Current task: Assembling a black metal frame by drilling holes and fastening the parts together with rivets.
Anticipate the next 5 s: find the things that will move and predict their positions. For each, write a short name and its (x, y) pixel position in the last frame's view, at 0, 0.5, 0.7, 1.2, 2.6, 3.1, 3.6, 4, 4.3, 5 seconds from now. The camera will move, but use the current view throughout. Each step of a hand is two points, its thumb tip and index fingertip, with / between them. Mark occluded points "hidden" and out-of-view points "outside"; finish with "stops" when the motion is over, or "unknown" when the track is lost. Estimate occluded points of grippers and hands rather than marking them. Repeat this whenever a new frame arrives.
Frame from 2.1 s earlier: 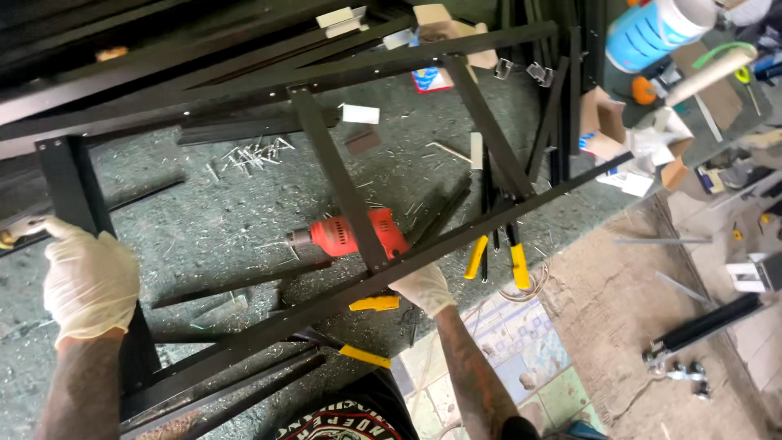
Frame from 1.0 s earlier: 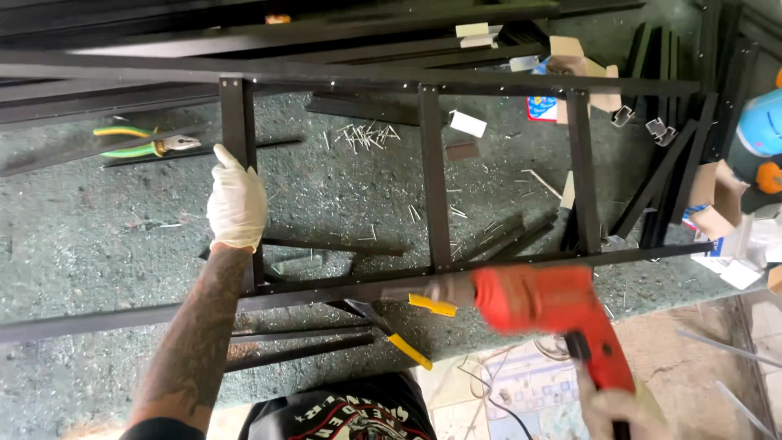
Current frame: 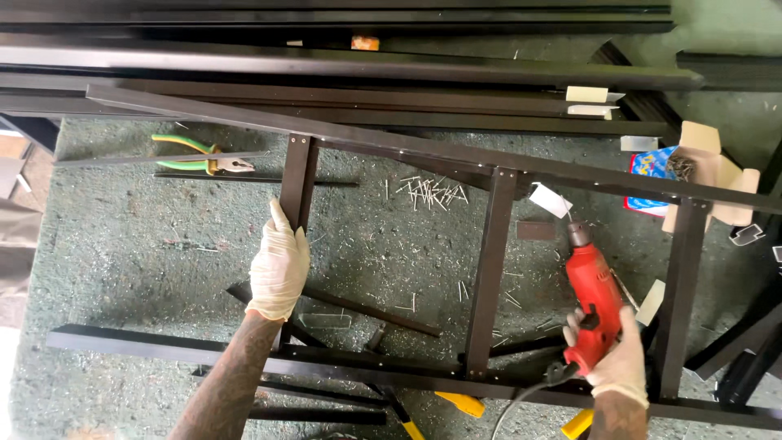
red electric drill: (594, 293) (644, 328) (671, 359) (453, 220) (431, 190) stops
left hand: (299, 230)/(271, 204) (296, 228)/(268, 206) (296, 227)/(270, 203) (299, 233)/(275, 202) (297, 240)/(275, 205) (305, 185)/(280, 176) (301, 182)/(281, 176) stops
right hand: (629, 308)/(588, 307) (661, 354)/(625, 349) (702, 398)/(665, 359) (454, 224)/(461, 208) (439, 191)/(426, 187) (426, 192)/(429, 186) stops

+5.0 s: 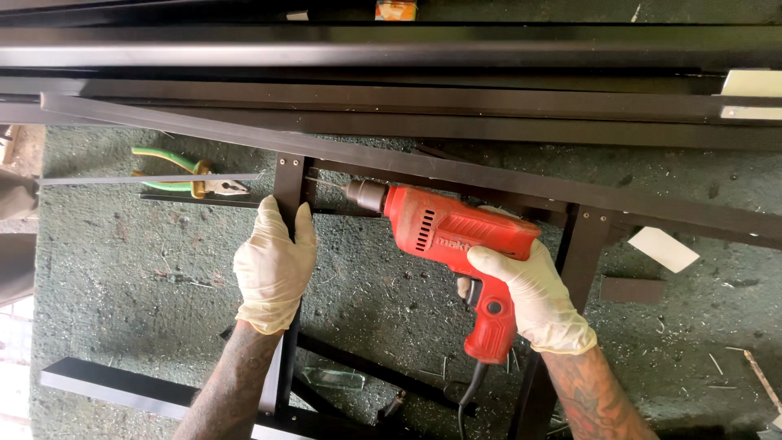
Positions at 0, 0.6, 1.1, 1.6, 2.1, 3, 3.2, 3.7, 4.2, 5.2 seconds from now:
left hand: (301, 208)/(278, 204) (304, 209)/(277, 202) (305, 208)/(281, 204) (305, 208)/(279, 201) (303, 207)/(278, 202) (310, 209)/(283, 207) (310, 208)/(279, 203) (313, 205)/(286, 200) (314, 205)/(296, 205) (297, 214)/(258, 174)

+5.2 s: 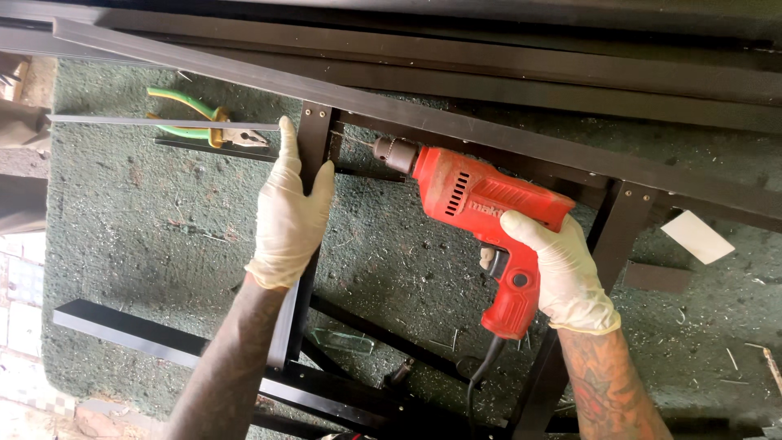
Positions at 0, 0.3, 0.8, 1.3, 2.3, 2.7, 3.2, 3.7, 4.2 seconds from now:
red electric drill: (495, 213) (496, 215) (499, 219) (497, 222) (499, 221) (514, 253) (456, 274) (454, 285) (461, 280)
left hand: (323, 172)/(285, 126) (321, 172)/(310, 125) (325, 175)/(313, 133) (325, 175)/(315, 135) (323, 175)/(312, 136) (324, 173)/(313, 130) (321, 167)/(312, 129) (321, 165)/(312, 126) (319, 167)/(308, 120)
right hand: (496, 218)/(498, 202) (496, 217)/(497, 201) (513, 218)/(491, 198) (502, 222)/(496, 196) (507, 222)/(490, 202) (523, 265)/(518, 235) (474, 284)/(450, 279) (453, 320)/(483, 312) (451, 412)/(503, 395)

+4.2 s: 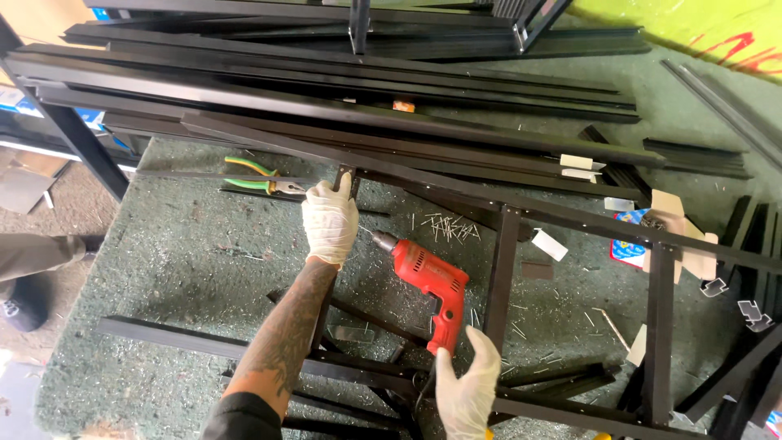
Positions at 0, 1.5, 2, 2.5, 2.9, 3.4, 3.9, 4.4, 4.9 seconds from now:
yellow-handled rivet gun: (403, 391) hidden hidden (416, 361) (376, 348) (351, 405) (370, 411) (369, 418) (366, 416)
left hand: (346, 203)/(344, 175) (368, 434)/(375, 415) unknown

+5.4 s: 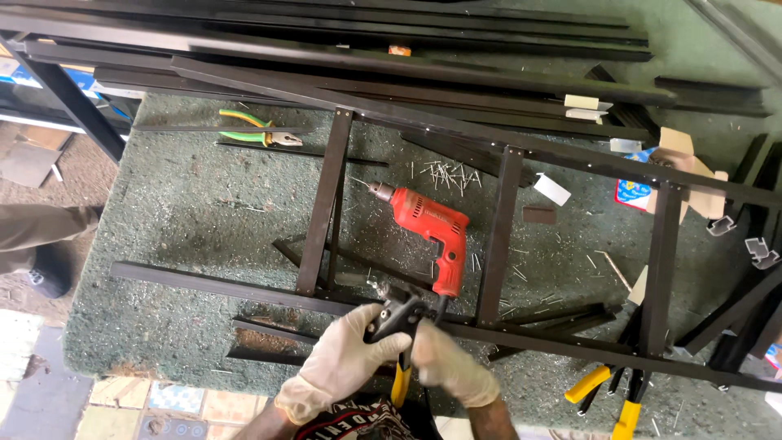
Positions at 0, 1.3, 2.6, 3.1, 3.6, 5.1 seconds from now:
yellow-handled rivet gun: (393, 336) (428, 306) (431, 303) (429, 298) (398, 205) (383, 178)
thin black metal strip: (336, 229) (346, 210) (357, 197) (342, 203) (340, 202) (342, 195)
left hand: (411, 340)/(402, 325) (341, 234)/(334, 231) (348, 217)/(342, 207) (340, 213)/(336, 203) (340, 216)/(334, 213) (334, 219)/(336, 193)
right hand: (396, 369)/(367, 310) (423, 341)/(408, 296) (423, 339)/(409, 295) (424, 336)/(407, 293) (391, 244)/(375, 197) (371, 201)/(354, 180)

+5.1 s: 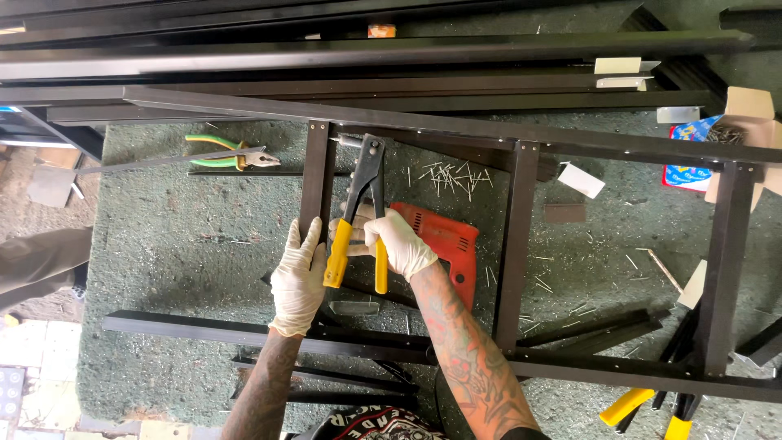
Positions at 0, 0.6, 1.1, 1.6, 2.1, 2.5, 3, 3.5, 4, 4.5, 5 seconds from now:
yellow-handled rivet gun: (362, 208) (354, 205) (351, 207) (354, 204) (361, 192) (346, 206) (345, 204) (355, 204) (340, 207) (353, 201) (341, 213)
right hand: (348, 242)/(330, 211) (339, 243)/(330, 211) (335, 201)/(328, 206) (328, 189)/(335, 209) (389, 186)/(385, 169) (328, 204)/(322, 211) (324, 187)/(329, 212) (366, 178)/(345, 207) (319, 182)/(325, 210) (396, 194)/(390, 216) (341, 188)/(317, 214)

